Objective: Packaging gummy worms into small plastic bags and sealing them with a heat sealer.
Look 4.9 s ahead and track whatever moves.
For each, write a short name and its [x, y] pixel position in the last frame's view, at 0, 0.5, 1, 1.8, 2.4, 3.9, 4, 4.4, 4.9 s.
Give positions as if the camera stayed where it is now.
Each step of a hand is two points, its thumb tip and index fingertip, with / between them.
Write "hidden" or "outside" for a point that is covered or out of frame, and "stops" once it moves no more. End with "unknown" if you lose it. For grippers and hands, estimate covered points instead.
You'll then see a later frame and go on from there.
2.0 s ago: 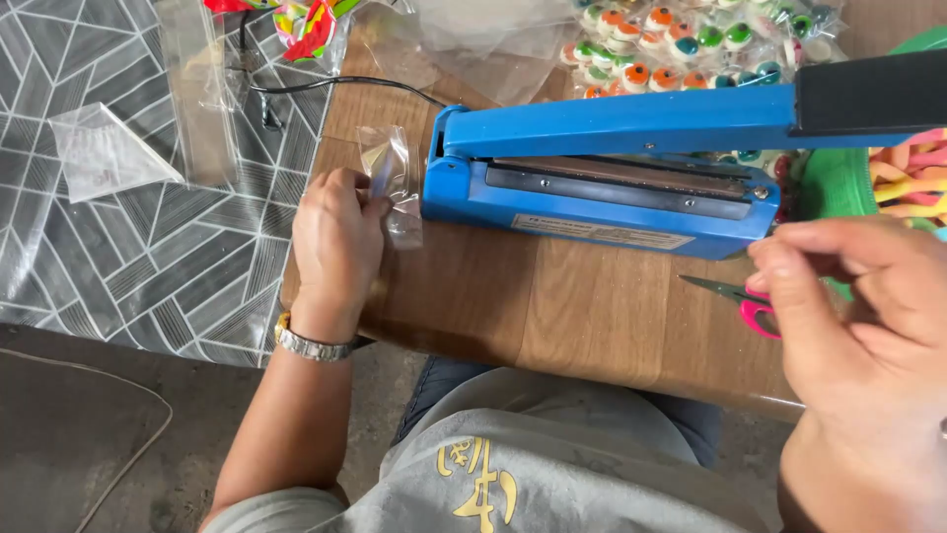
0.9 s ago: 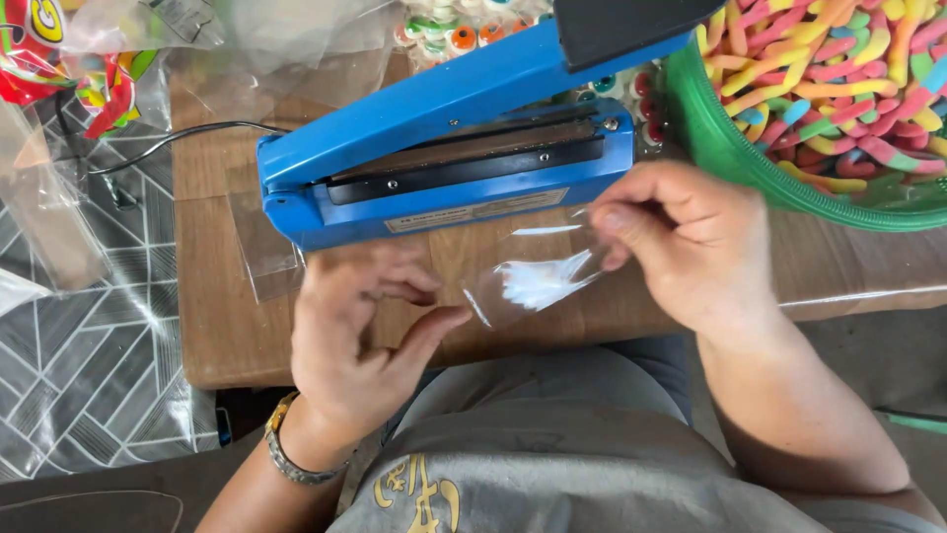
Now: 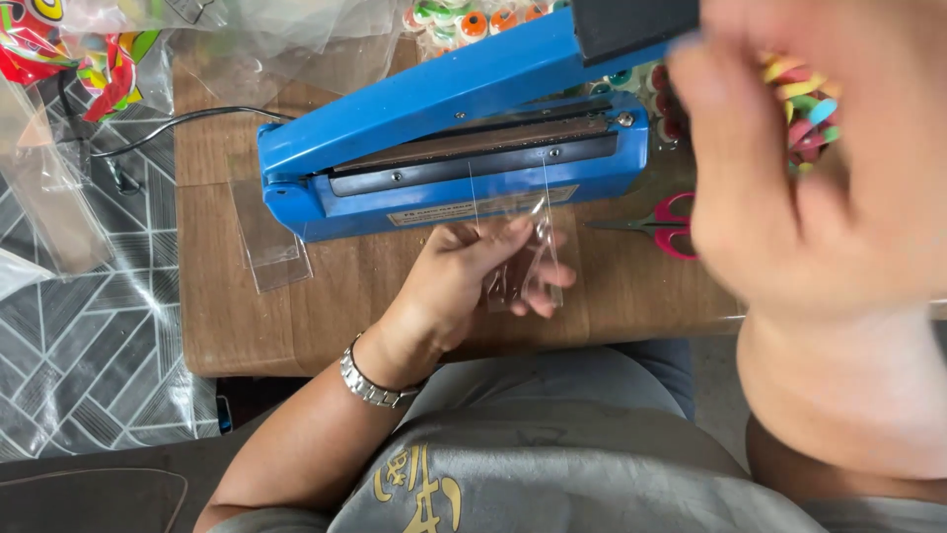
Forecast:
blue heat sealer: [459, 151] [455, 158] [452, 163] [453, 170] [460, 169] hidden [463, 154] [466, 163] [463, 167]
small clear plastic bag: [516, 237] [512, 216] [512, 213] stops
left hand: [525, 222]/[559, 243] [521, 187]/[555, 210] [520, 190]/[553, 214] [545, 241]/[565, 230] [545, 244]/[565, 232] [505, 194]/[562, 224] stops

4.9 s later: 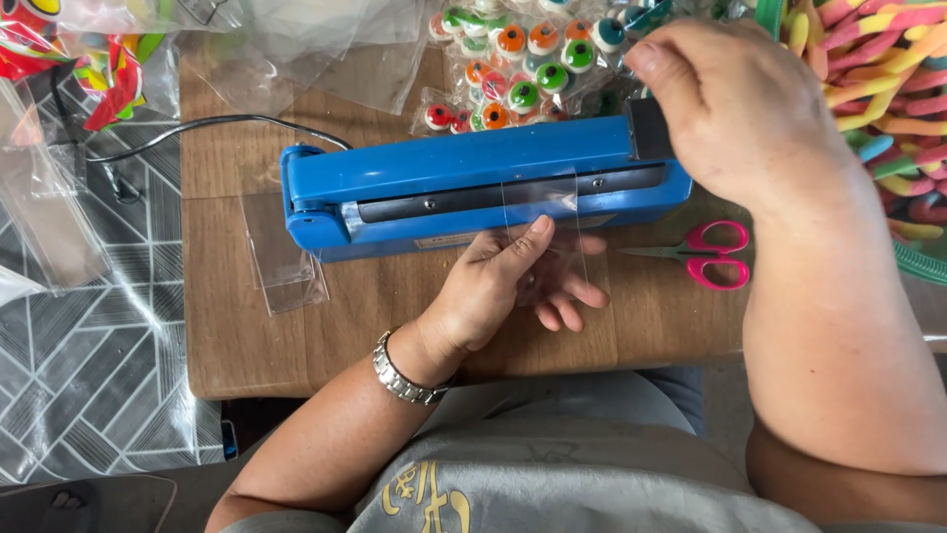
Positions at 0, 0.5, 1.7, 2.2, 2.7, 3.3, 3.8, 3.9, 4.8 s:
blue heat sealer: [488, 182] [487, 183] [490, 169] [490, 160] stops
small clear plastic bag: [543, 237] [544, 240] [543, 237] [539, 234] [529, 238] [546, 232] [584, 235] [608, 269] [619, 330]
left hand: [545, 220]/[598, 248] [568, 243]/[601, 261] [557, 236]/[603, 259] [556, 241]/[584, 273] [560, 240]/[576, 276] [562, 260]/[583, 227] [603, 261]/[605, 172] [619, 293]/[625, 193] [614, 314]/[612, 318]
right hand: [639, 52]/[644, 57] [655, 49]/[641, 75] outside/[718, 44] [570, 277]/[570, 161] [515, 303]/[490, 171] [688, 226]/[684, 188] [625, 267]/[611, 226] [626, 265]/[617, 258] [626, 308]/[662, 318]

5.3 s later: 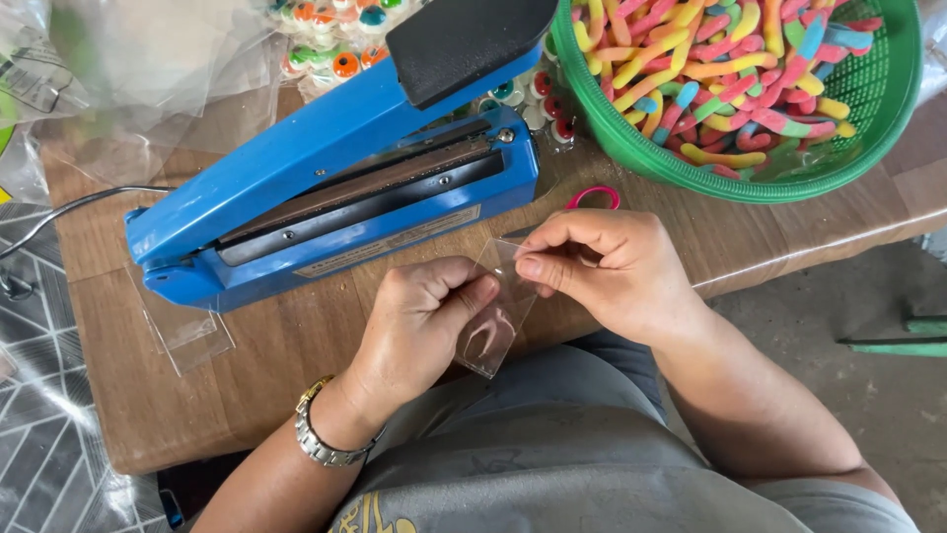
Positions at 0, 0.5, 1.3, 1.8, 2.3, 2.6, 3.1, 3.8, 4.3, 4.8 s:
small clear plastic bag: [496, 308] [498, 310] [418, 276] [439, 320] [454, 332] [459, 331] [455, 329] [458, 321] [466, 319] [469, 325]
pink-handled scissors: [586, 204] [586, 204] [586, 204] [585, 285] [573, 335] [570, 332] [568, 328] [563, 328] [551, 327] [546, 332]
left hand: [492, 284]/[500, 302] [497, 278]/[493, 291] [403, 277]/[398, 248] [440, 301]/[443, 308] [459, 317]/[463, 320] [464, 314]/[465, 326] [461, 314]/[459, 324] [472, 306]/[487, 309] [483, 308]/[494, 309] [488, 321]/[499, 327]
right hand: [518, 265]/[520, 265] [518, 258]/[529, 268] [544, 253]/[528, 257] [608, 309]/[591, 271] [591, 392]/[560, 312] [586, 391]/[557, 312] [584, 383]/[567, 307] [581, 389]/[568, 312] [571, 384]/[556, 308] [560, 389]/[546, 321]

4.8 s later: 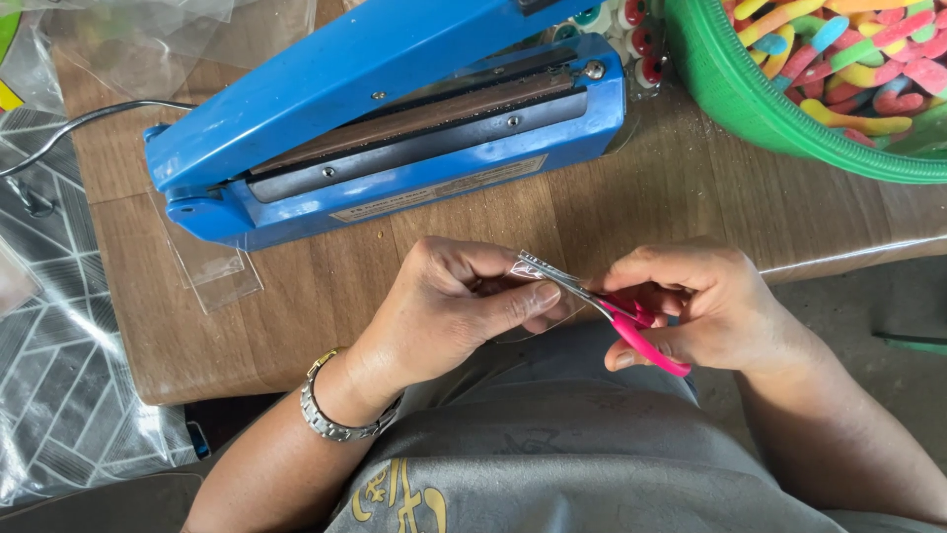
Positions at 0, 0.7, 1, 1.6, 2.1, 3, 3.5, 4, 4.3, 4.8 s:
small clear plastic bag: [530, 296] [538, 298] [536, 299] [516, 281] [563, 264] [537, 245] [526, 246] [541, 262] stops
pink-handled scissors: [607, 309] [601, 309] [604, 308] [668, 198] [722, 179] stops
orange and yellow gummy worm: hidden hidden hidden hidden hidden [908, 1] [630, 190] [577, 213] [554, 207] [552, 219]
left hand: [554, 295]/[563, 302] [558, 306]/[569, 309] [555, 306]/[566, 309] [532, 244]/[535, 249] [571, 252]/[572, 171] [543, 220]/[535, 204] [527, 214]/[538, 229] [552, 246]/[569, 209] [555, 227]/[550, 217] [545, 234]/[559, 204]
right hand: [615, 373]/[605, 296] [612, 373]/[596, 302] [610, 373]/[599, 301] [677, 212]/[680, 190] [570, 264]/[583, 271] [924, 20]/outside [670, 172]/[662, 158] [611, 182]/[602, 196] [565, 196]/[593, 216] [562, 211]/[572, 207]

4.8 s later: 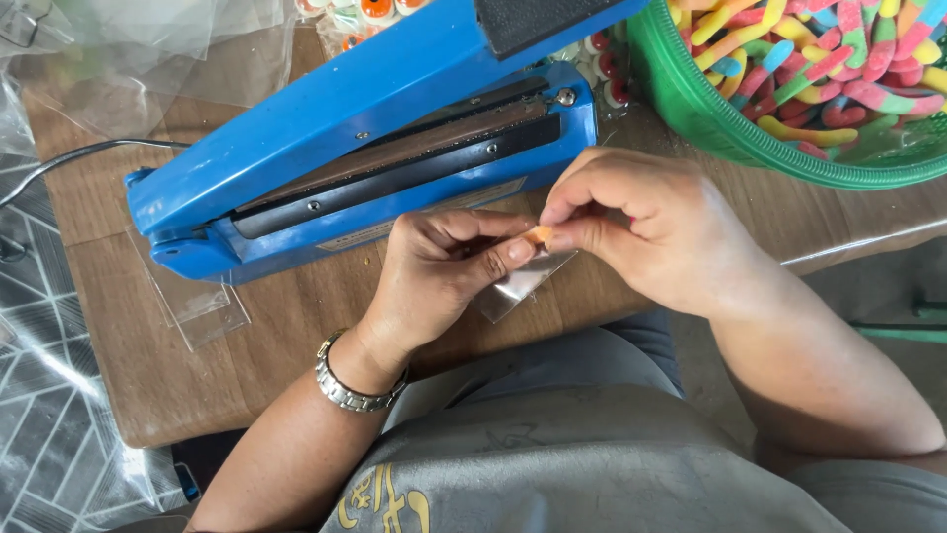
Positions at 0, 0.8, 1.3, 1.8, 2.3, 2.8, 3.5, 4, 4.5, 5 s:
small clear plastic bag: [524, 275] [521, 262] [529, 267] [515, 269] [515, 270] [609, 253] [589, 281] [552, 255] [557, 245] [562, 254]
orange and yellow gummy worm: [533, 240] [517, 232] [526, 241] [512, 260] [496, 281] [614, 266] [579, 286] [538, 258] [537, 252] [548, 262]
pink and green gummy worm: hidden hidden [568, 198] [518, 222] [559, 244] [597, 264] [595, 279] [558, 264] [559, 255] [567, 268]
yellow and orange gummy worm: hidden hidden hidden hidden hidden hidden hidden hidden [716, 106] [602, 236]
left hand: [527, 254]/[539, 224] [514, 240]/[504, 219] [521, 253]/[505, 225] [520, 241]/[503, 225] [510, 234]/[492, 238] [543, 261]/[559, 268] [575, 280]/[547, 197] [554, 289]/[563, 246] [555, 289]/[554, 227] [563, 300]/[564, 226]
right hand: [542, 232]/[552, 228] [807, 57]/[853, 47] [583, 189]/[624, 154] [524, 217]/[525, 207] [504, 270]/[516, 235] [643, 208]/[648, 190] [585, 241]/[606, 239] outside [738, 89]/[742, 81] [630, 199]/[651, 213]

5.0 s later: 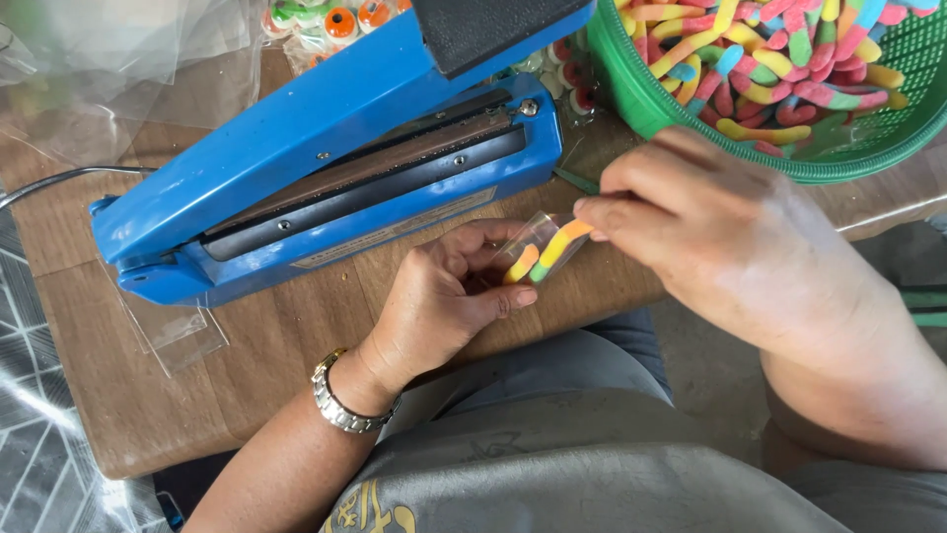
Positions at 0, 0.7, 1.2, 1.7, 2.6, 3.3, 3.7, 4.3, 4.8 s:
small clear plastic bag: [533, 258] [524, 272] [526, 267] [512, 257] [520, 256] [526, 257] [523, 245] [511, 260] [525, 219]
orange and yellow gummy worm: [519, 266] [503, 278] [509, 270] [491, 262] [501, 262] [506, 261] [500, 246] [488, 265] [509, 219]
pink and green gummy worm: [539, 271] [532, 284] [536, 283] [517, 268] [529, 274] [537, 268] [532, 257] [525, 272] [536, 234]
yellow and orange gummy worm: [565, 238] [528, 263] [528, 262] [514, 257] [519, 260] [525, 261] [519, 249] [508, 268] [526, 226]
left hand: [535, 302]/[534, 230] [536, 321]/[525, 278] [539, 319]/[535, 237] [521, 296]/[514, 243] [525, 302]/[517, 246] [529, 307]/[524, 270] [524, 286]/[515, 244] [529, 306]/[516, 261] [501, 268]/[495, 240]
right hand: [590, 201]/[609, 214] [546, 254]/[522, 244] [537, 257]/[537, 235] [541, 277]/[539, 235] [539, 257]/[548, 225] [554, 240]/[551, 221] [555, 231]/[566, 220] [540, 238]/[546, 226] [570, 195]/[585, 194]

